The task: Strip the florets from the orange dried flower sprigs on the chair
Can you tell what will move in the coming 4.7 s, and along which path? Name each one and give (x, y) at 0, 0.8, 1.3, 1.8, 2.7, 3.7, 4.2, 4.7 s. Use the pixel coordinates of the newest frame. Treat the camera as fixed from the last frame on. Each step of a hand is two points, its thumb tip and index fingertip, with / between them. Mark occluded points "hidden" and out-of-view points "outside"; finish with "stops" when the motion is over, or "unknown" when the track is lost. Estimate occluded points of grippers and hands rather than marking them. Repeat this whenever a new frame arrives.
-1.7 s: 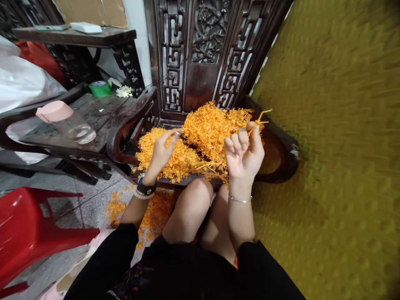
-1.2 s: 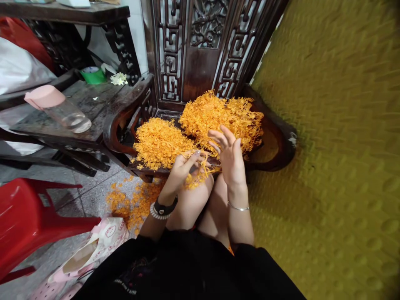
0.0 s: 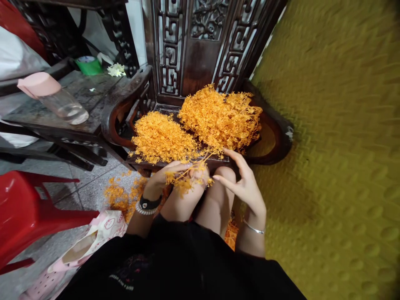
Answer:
orange dried flower sprig: (202, 170) (203, 178) (219, 183) (204, 171) (203, 179) (201, 182) (200, 194) (197, 193)
right hand: (215, 178)/(220, 152) (195, 166)/(197, 179) (232, 157)/(228, 177) (202, 167)/(198, 173) unknown

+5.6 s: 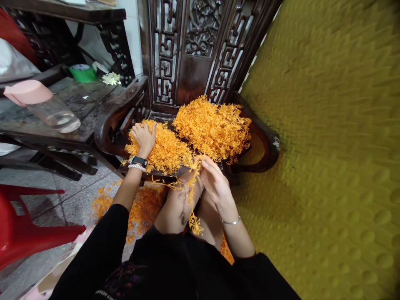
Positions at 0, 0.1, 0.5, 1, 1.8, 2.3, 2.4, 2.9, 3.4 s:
orange dried flower sprig: (191, 183) (193, 182) (201, 180) (194, 164) (201, 208) (194, 181) (197, 182) (193, 178) (196, 201)
left hand: (154, 125)/(148, 128) (152, 124)/(148, 125) (145, 118)/(150, 124) (193, 158)/(196, 156) (131, 128)/(142, 147) (148, 121)/(149, 124) (148, 122)/(149, 128) (180, 142)/(184, 149) (191, 169)/(189, 184)
right hand: (202, 163)/(199, 158) (204, 163)/(202, 158) (206, 161)/(207, 157) (193, 167)/(196, 165) (219, 184)/(222, 204) (213, 170)/(206, 179) (214, 169)/(207, 178) (207, 169)/(201, 177) (195, 178)/(198, 198)

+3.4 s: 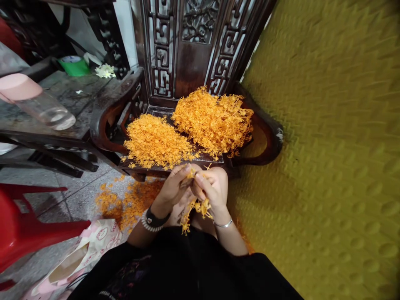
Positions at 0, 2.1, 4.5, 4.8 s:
orange dried flower sprig: (197, 196) (236, 169) (202, 183) (202, 190)
left hand: (191, 164)/(190, 179) (147, 126)/(150, 121) unknown
right hand: (196, 173)/(199, 193) (257, 154)/(262, 138) (202, 170)/(205, 186) (213, 173)/(208, 191)

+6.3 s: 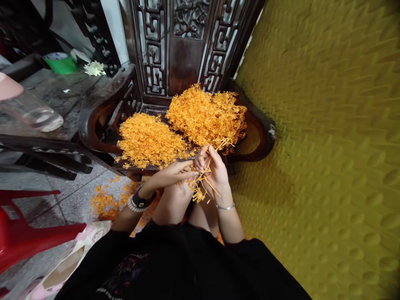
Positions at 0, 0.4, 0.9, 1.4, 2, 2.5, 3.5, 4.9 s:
orange dried flower sprig: (204, 173) (196, 179) (193, 179) (198, 179) (206, 177) (204, 179) (217, 186) (204, 202)
left hand: (196, 174)/(197, 174) (188, 160)/(190, 162) (186, 161)/(188, 163) (167, 144)/(170, 150) (147, 122)/(145, 124) (158, 122)/(161, 122) (147, 127)/(142, 127) unknown
right hand: (211, 145)/(202, 154) (188, 175)/(190, 183) (186, 168)/(191, 157) (182, 172)/(179, 180) (207, 158)/(202, 160) (203, 158)/(196, 158) (217, 172)/(212, 175) (192, 195)/(185, 201)

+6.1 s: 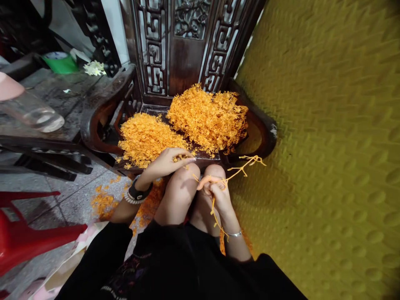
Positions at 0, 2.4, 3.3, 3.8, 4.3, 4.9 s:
orange dried flower sprig: hidden hidden (214, 148) (207, 157) (193, 171) (185, 166)
left hand: (190, 159)/(192, 158) (207, 132)/(210, 133) (209, 149)/(204, 161) (191, 169)/(194, 177) (149, 147)/(156, 165) (151, 142)/(167, 133)
right hand: (206, 185)/(199, 190) (238, 152)/(234, 153) (225, 128)/(226, 115) (227, 129)/(228, 118) (218, 135)/(230, 120) (182, 156)/(179, 158)

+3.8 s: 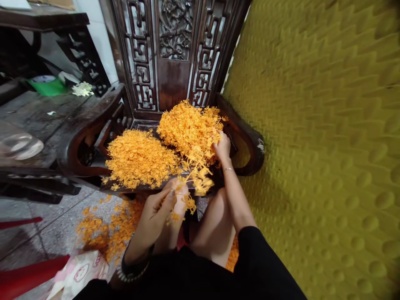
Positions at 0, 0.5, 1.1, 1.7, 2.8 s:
orange dried flower sprig: (191, 179) (173, 200) (168, 190) (191, 202) (174, 184)
left hand: (174, 195)/(177, 203) (123, 177)/(132, 195) (127, 169)/(148, 155) (157, 192)/(167, 184) (167, 178)/(168, 189)
right hand: (216, 143)/(216, 131) (208, 149)/(218, 134) (165, 179)/(163, 180) (178, 192)/(187, 202) (175, 187)/(175, 198)

